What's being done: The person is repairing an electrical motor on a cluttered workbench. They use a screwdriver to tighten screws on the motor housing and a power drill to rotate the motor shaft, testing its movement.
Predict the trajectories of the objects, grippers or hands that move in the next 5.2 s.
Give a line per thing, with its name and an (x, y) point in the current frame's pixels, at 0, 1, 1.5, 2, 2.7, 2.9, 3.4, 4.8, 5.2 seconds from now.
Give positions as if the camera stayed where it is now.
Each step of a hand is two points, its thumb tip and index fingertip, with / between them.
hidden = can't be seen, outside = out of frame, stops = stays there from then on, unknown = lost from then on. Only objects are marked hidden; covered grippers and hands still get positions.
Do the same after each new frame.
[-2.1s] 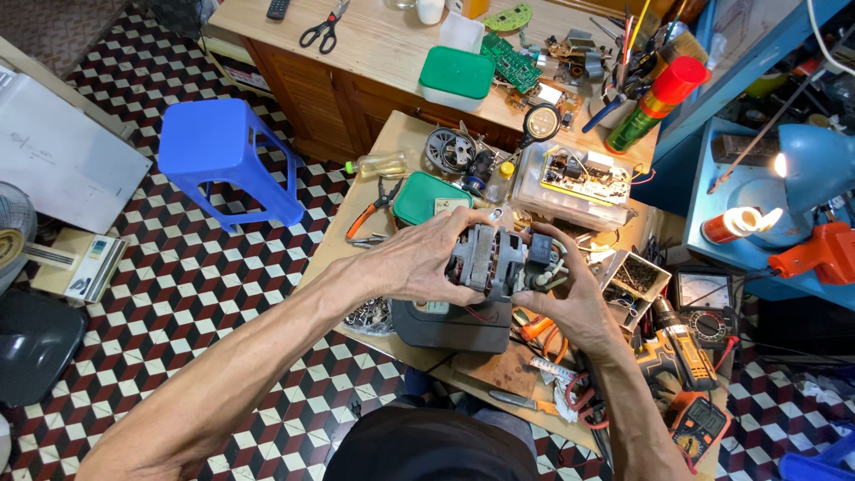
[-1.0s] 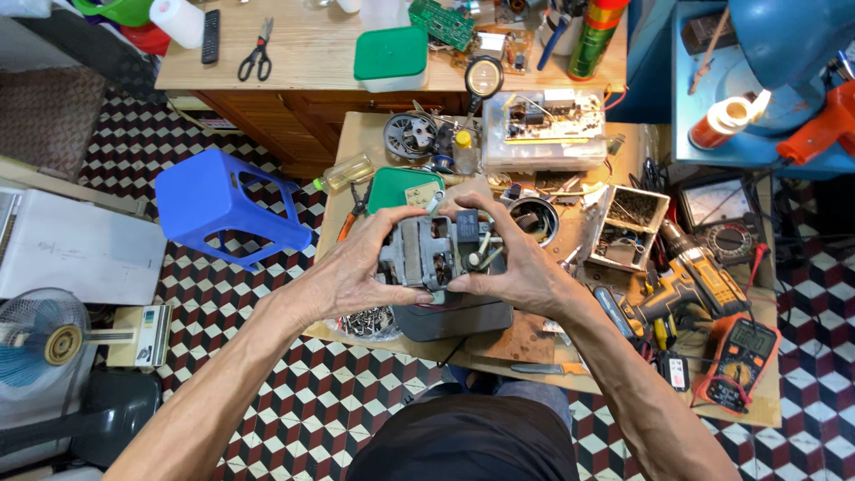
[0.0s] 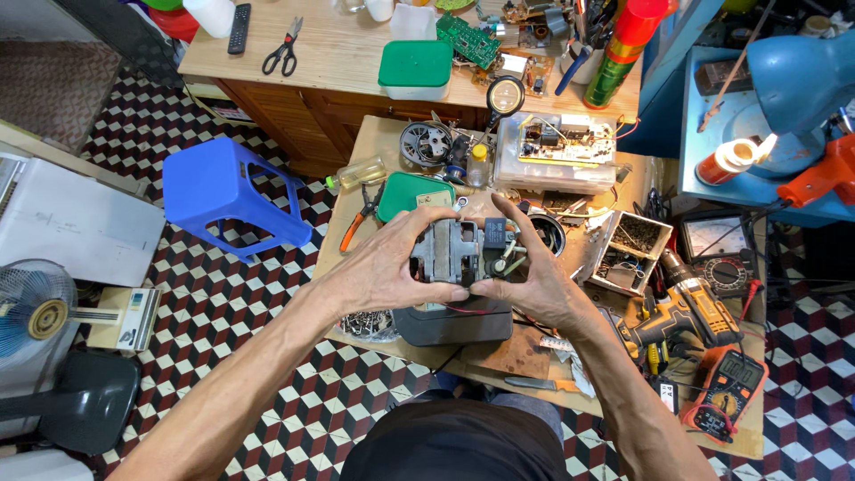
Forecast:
grey electric fan motor with shaft: (445, 251) (446, 249) (446, 258) (448, 254) (446, 254) (444, 255) (444, 257) (437, 241) (463, 230)
motor end cover with black capacitor: (490, 249) (494, 247) (497, 250) (496, 243) (488, 244) (486, 243) (484, 247) (476, 219) (496, 205)
left hand: (458, 299)/(458, 213) (479, 291)/(398, 263) (489, 259)/(406, 248) (485, 259)/(406, 249) (486, 261)/(403, 246) (484, 261)/(402, 247) (481, 263)/(401, 249) (457, 239)/(403, 242) (427, 245)/(419, 234)
right hand: (474, 295)/(499, 196) (500, 284)/(492, 205) (433, 193)/(430, 198) (372, 248)/(382, 249) (365, 245)/(371, 243) (363, 247)/(367, 250) (370, 248)/(372, 246) (496, 260)/(509, 207) (465, 282)/(516, 216)

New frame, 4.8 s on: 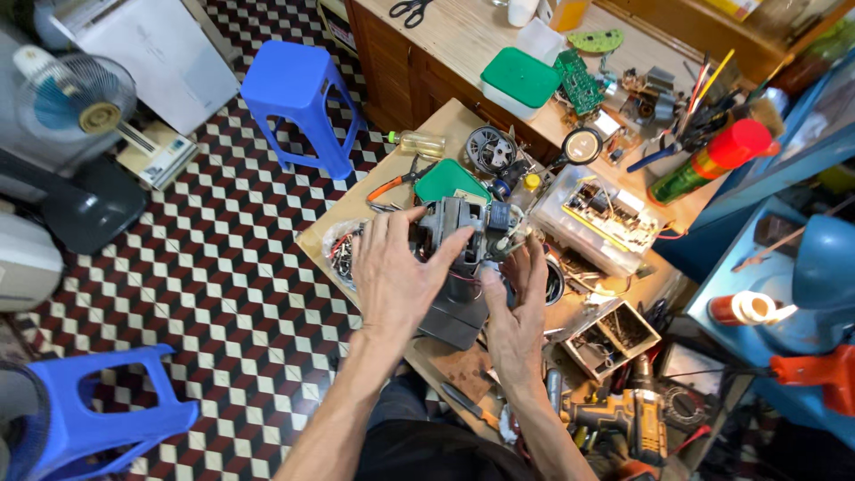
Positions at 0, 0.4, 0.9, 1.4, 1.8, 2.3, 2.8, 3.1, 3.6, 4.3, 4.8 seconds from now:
grey electric fan motor with shaft: (448, 230) (475, 233) (473, 232) (468, 233) (455, 232) (462, 233) (460, 233) (460, 234) (467, 231) (465, 225) (466, 223)
motor end cover with black capacitor: (492, 230) (516, 228) (518, 223) (513, 223) (511, 228) (514, 228) (513, 229) (513, 231) (520, 242) stops
left hand: (465, 236)/(419, 214) (436, 226)/(436, 215) (432, 232)/(439, 222) (389, 239)/(381, 215) (388, 237)/(399, 232) (384, 232)/(391, 232) (379, 228)/(390, 229) (383, 225)/(393, 226) (391, 201)/(405, 206) (395, 192)/(407, 196) (395, 187)/(409, 190)
right hand: (489, 275)/(528, 238) (452, 278)/(528, 246) (439, 261)/(518, 237) (436, 258)/(511, 232) (427, 256)/(507, 239) (426, 255)/(506, 242) (421, 255)/(502, 244) (423, 254)/(506, 247) (424, 241)/(508, 252) (417, 228)/(505, 251) (416, 227)/(503, 249)

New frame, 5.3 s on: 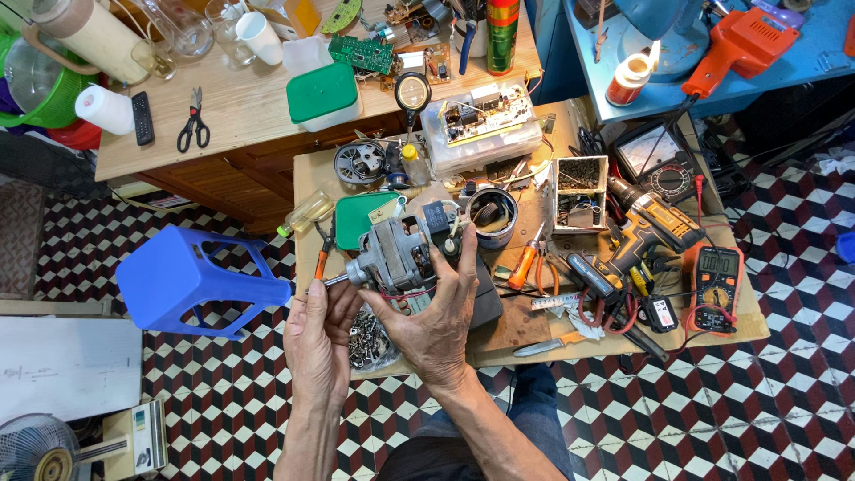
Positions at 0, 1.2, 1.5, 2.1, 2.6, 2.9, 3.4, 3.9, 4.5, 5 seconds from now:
left hand: (313, 288)/(327, 279) (312, 285)/(328, 280) (310, 285)/(326, 282) (270, 308)/(274, 309) (424, 275)/(391, 202) (419, 283)/(379, 209) (414, 269)/(311, 251) (399, 255)/(354, 260) (388, 254)/(353, 259) (384, 259)/(354, 263)
right hand: (361, 297)/(434, 246) (359, 296)/(433, 244) (360, 294)/(434, 244) (362, 292)/(437, 242) (384, 288)/(445, 237) (463, 299)/(520, 223) (443, 263)/(432, 214) (446, 283)/(419, 221) (443, 274)/(425, 221) (440, 261)/(433, 219)

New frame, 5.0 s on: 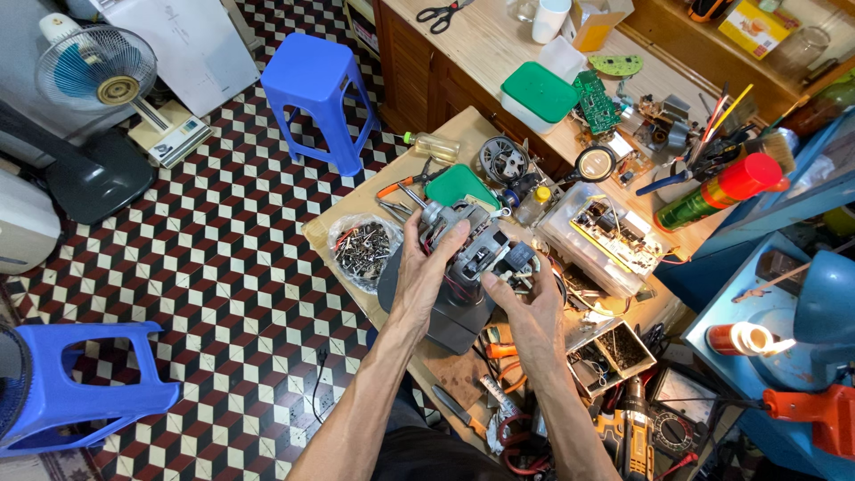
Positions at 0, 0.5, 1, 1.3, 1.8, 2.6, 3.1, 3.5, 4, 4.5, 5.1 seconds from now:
grey electric fan motor with shaft: (461, 239) (458, 239) (449, 227) (439, 226) (440, 230) (442, 224) (448, 220) (452, 217) (457, 220) stops
motor end cover with black capacitor: (510, 263) (511, 266) (555, 318) (618, 352) (629, 351) (603, 368) (613, 367) stops
left hand: (459, 233)/(432, 209) (415, 193)/(421, 201) (408, 193)/(417, 198) (403, 188)/(416, 189) (404, 187)/(415, 192) (408, 182)/(419, 188) (415, 178)/(425, 181) (419, 174)/(432, 180) (422, 173)/(435, 180) (425, 172)/(438, 179) (431, 175)/(442, 181)
right hand: (488, 278)/(513, 248) (489, 283)/(512, 254) (574, 333)/(570, 308) (663, 381)/(630, 336) (649, 363)/(653, 352) (636, 380)/(651, 378) (567, 381)/(573, 380) (556, 366)/(565, 375) (552, 364)/(552, 371) (559, 361)/(561, 367) (545, 322)/(545, 323)

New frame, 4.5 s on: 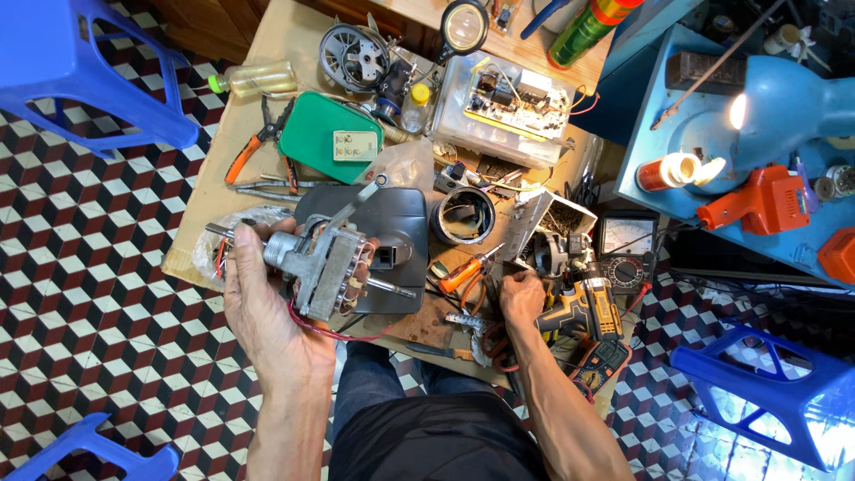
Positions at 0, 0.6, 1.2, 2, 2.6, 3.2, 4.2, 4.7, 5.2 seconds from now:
grey electric fan motor with shaft: (327, 270) (330, 273) (329, 271) (325, 278) (330, 288) (347, 276) stops
left hand: (235, 236)/(264, 226) (246, 237)/(270, 226) (245, 234)/(272, 229) (245, 245)/(271, 236) (249, 259)/(273, 248) (262, 248)/(284, 244) stops
right hand: (508, 277)/(512, 279) (480, 246)/(481, 245) (489, 240)/(489, 247) (513, 262)/(508, 255) (524, 275)/(534, 272) (440, 296)/(431, 276) (392, 314)/(400, 294) (396, 314)/(404, 292) (408, 316)/(418, 297)

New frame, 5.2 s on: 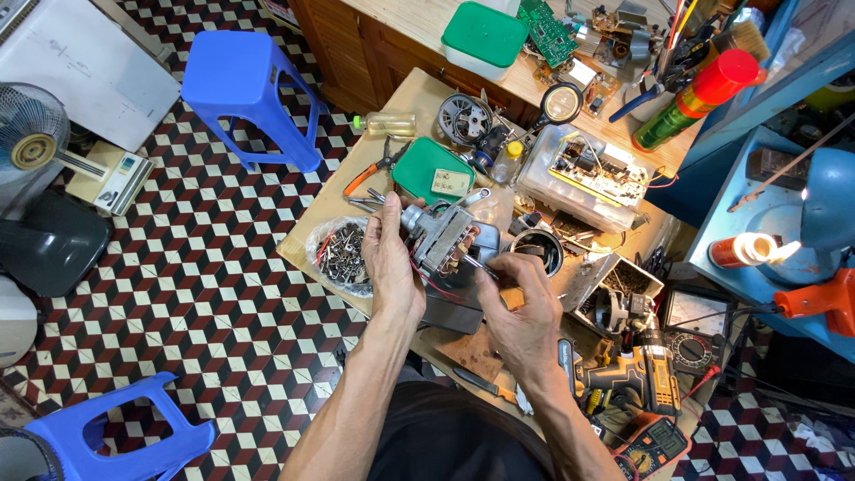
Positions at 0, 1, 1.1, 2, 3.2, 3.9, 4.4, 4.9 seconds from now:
right hand: (478, 277)/(489, 264) (509, 282)/(507, 267) (506, 280)/(502, 267) (500, 289)/(498, 274) (494, 290)/(494, 273) (499, 291)/(496, 276) (491, 291)/(493, 277) (497, 282)/(495, 266)

